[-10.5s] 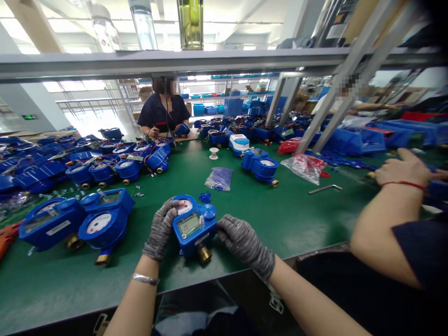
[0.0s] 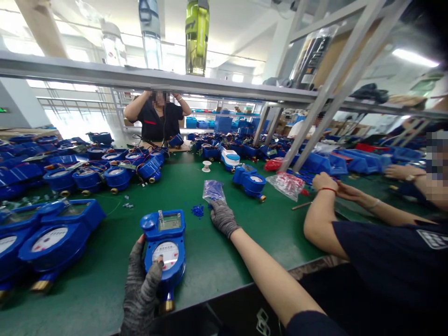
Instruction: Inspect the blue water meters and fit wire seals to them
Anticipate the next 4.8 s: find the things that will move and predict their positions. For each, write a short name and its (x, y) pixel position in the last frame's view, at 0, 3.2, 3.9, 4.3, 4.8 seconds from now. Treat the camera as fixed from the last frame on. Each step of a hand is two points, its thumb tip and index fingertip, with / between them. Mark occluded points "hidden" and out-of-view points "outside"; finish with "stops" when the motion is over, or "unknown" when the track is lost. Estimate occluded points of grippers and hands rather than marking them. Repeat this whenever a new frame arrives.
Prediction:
right hand: (214, 209)/(207, 199) (200, 209)/(205, 201) (214, 202)/(211, 196) (215, 220)/(213, 218) (216, 223)/(215, 222)

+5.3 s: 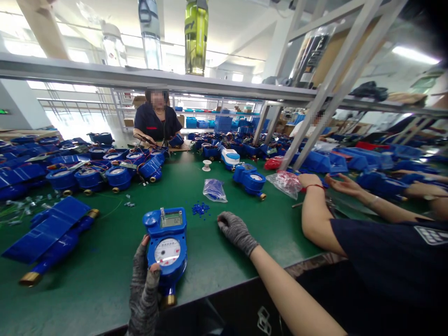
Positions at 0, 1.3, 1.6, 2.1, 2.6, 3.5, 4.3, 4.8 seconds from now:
right hand: (220, 222)/(218, 221) (222, 219)/(220, 221) (223, 219)/(222, 221) (221, 220)/(220, 222) (223, 218)/(221, 220) (183, 233)/(182, 234) (205, 217)/(201, 216) (213, 216)/(211, 217)

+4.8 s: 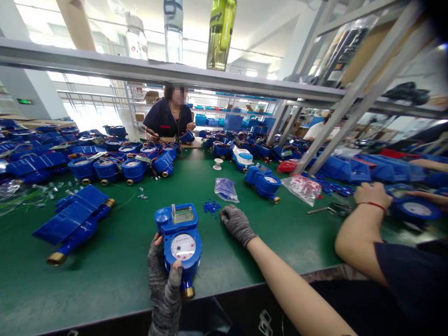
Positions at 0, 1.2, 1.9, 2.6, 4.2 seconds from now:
left hand: (176, 256)/(162, 238) (192, 243)/(192, 235) (176, 258)/(161, 239) (174, 257)/(162, 236) unknown
right hand: (225, 215)/(223, 216) (169, 240)/(171, 235) (164, 238)/(166, 240) (168, 248)/(166, 247) (206, 221)/(204, 223)

